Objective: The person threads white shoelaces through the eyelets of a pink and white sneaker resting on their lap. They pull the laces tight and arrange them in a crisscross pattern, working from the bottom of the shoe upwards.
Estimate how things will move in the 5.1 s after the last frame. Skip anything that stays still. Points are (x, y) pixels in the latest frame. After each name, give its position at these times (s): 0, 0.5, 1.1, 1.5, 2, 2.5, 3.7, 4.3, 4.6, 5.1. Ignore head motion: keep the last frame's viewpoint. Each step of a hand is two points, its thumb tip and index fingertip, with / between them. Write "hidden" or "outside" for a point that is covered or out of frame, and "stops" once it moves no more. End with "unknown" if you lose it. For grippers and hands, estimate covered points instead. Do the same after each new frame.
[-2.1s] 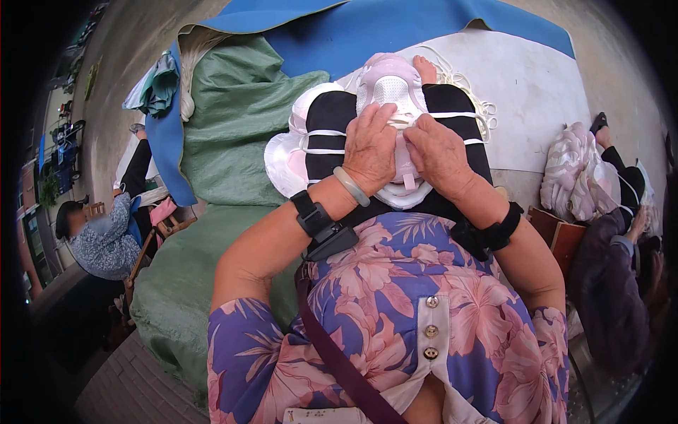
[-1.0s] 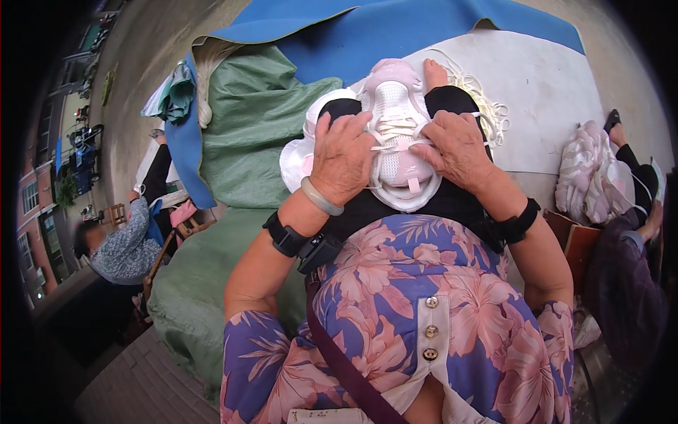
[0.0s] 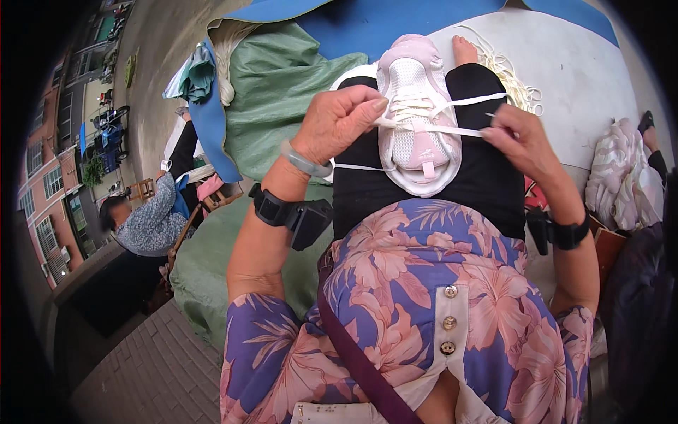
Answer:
white shoelace: (416, 117) (417, 116) (420, 111) (426, 108) (434, 111) (437, 109) (439, 118) (427, 106) (431, 106) (434, 107)
left hand: (382, 103)/(382, 106) (374, 119)/(376, 119) (410, 141)/(412, 126) (411, 140)/(413, 126) (405, 112)/(408, 103) (434, 121)/(435, 116) (424, 158)/(436, 141) (411, 143)/(421, 134) (417, 138)/(425, 130) (415, 136)/(427, 127)
right hand: (487, 132)/(503, 134) (515, 119)/(517, 114) (448, 131)/(443, 124) (452, 133)/(450, 127) (466, 117)/(465, 108) (442, 100)/(442, 101) (494, 82)/(495, 80) (449, 139)/(447, 128) (452, 135)/(449, 122) (452, 129)/(451, 118)

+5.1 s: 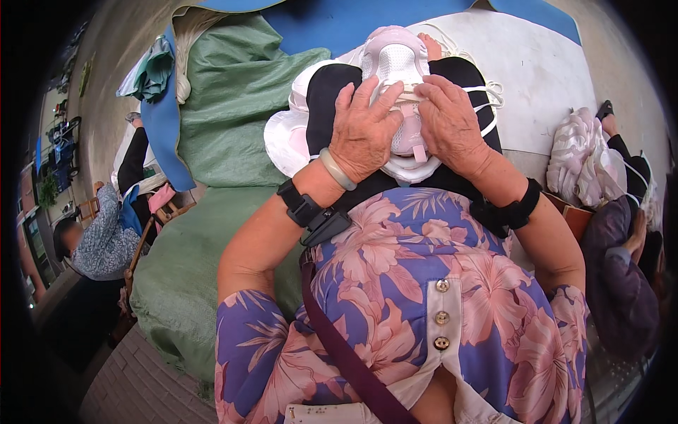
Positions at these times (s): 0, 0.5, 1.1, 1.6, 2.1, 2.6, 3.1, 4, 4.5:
left hand: (388, 126)/(400, 116) (378, 128)/(394, 113) (376, 130)/(392, 117) (372, 128)/(387, 117) (383, 125)/(395, 109) (388, 124)/(395, 110) (388, 122)/(392, 110) (391, 115)/(391, 105) (376, 118)/(377, 113)
right hand: (425, 118)/(424, 108) (421, 119)/(418, 109) (414, 123)/(411, 115) (405, 116)/(404, 112) (419, 117)/(417, 112) (421, 121)/(419, 106) (415, 118)/(413, 111) (432, 133)/(427, 94) (451, 131)/(452, 118)

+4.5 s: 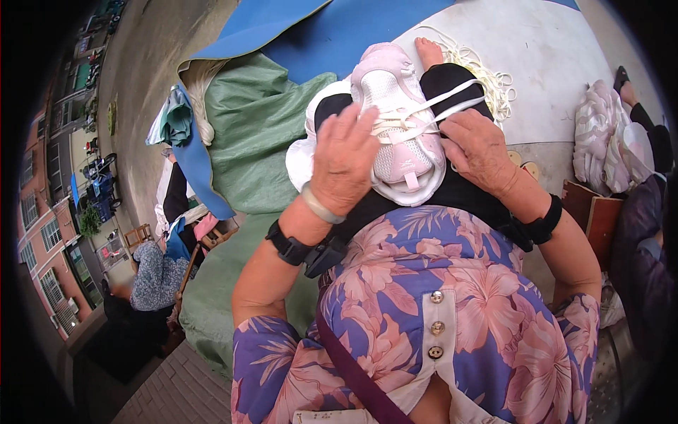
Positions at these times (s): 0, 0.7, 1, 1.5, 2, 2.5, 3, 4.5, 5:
left hand: (368, 148)/(368, 143) (350, 153)/(357, 130) (354, 149)/(361, 135) (356, 145)/(362, 135) (351, 145)/(357, 137) (346, 149)/(353, 140) (329, 160)/(336, 149) (387, 144)/(377, 146) (384, 147)/(379, 147)
right hand: (447, 144)/(445, 132) (465, 137)/(453, 125) (458, 129)/(443, 117) (413, 112)/(401, 100) (418, 102)/(410, 95) (414, 98)/(407, 91) (425, 116)/(422, 105) (430, 136)/(437, 136) (430, 125)/(431, 122)

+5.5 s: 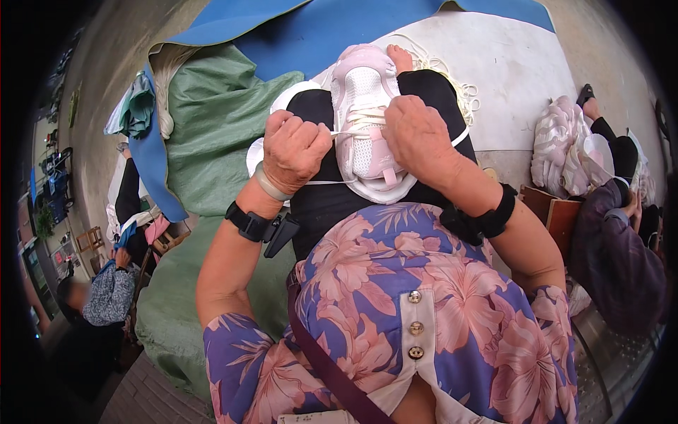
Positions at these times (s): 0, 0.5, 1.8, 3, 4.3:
left hand: (320, 136)/(324, 131) (266, 165)/(273, 155) (357, 155)/(351, 134) (349, 147)/(346, 131) (302, 158)/(309, 152)
right hand: (389, 132)/(392, 124) (398, 147)/(401, 128) (392, 135)/(390, 132) (399, 73)/(392, 69) (405, 31)/(402, 30)

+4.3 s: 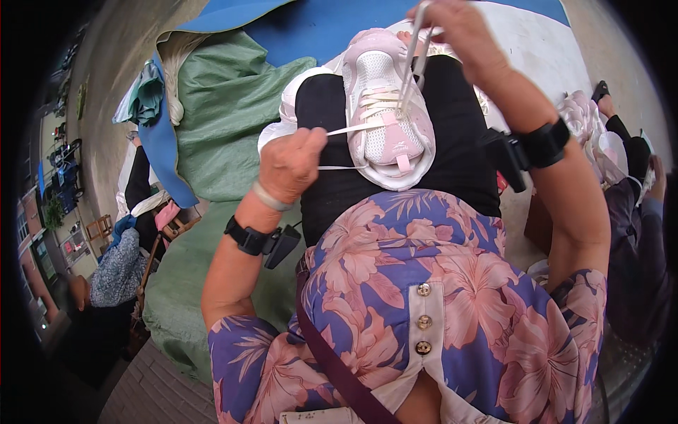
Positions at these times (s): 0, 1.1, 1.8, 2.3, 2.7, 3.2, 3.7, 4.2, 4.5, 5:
white shoelace: (389, 105) (388, 111) (383, 105) (381, 102) (383, 104) (383, 103) (382, 101) (379, 99) (377, 100) (375, 86)
left hand: (314, 143)/(321, 137) (196, 193)/(195, 189) (348, 107)/(349, 119) (338, 110)/(343, 120) (344, 117)/(345, 123) (351, 115)/(350, 114) (352, 123)/(351, 120) (362, 118)/(349, 110) (374, 144)/(358, 110) (364, 119)/(355, 117)
right hand: (421, 15)/(418, 15) (571, 156)/(571, 151) (420, 102)/(419, 112) (422, 108)/(423, 114) (421, 113)/(422, 113) (418, 127)/(429, 120) (411, 150)/(430, 125) (409, 140)/(429, 122) (387, 133)/(387, 127) (368, 115)/(373, 112)

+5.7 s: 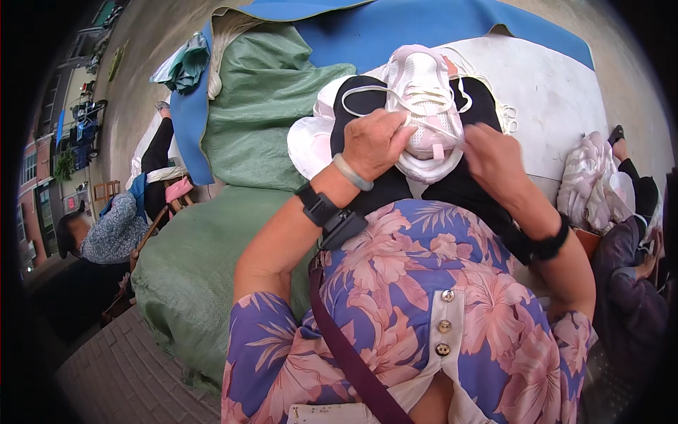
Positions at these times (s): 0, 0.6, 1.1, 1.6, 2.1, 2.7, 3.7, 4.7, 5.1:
left hand: (408, 130)/(405, 119) (377, 112)/(376, 109) (357, 71)/(367, 97) (392, 115)/(391, 116) (406, 121)/(408, 113) (428, 130)/(424, 129) (336, 142)/(330, 146) (399, 134)/(391, 126) (405, 133)/(407, 122)
right hand: (467, 144)/(473, 147) (511, 167)/(512, 155) (461, 154)/(463, 147) (551, 198)/(555, 192) (490, 170)/(497, 146) (443, 144)/(452, 124) (445, 144)/(442, 117) (451, 110)/(449, 115) (453, 113)/(445, 113)

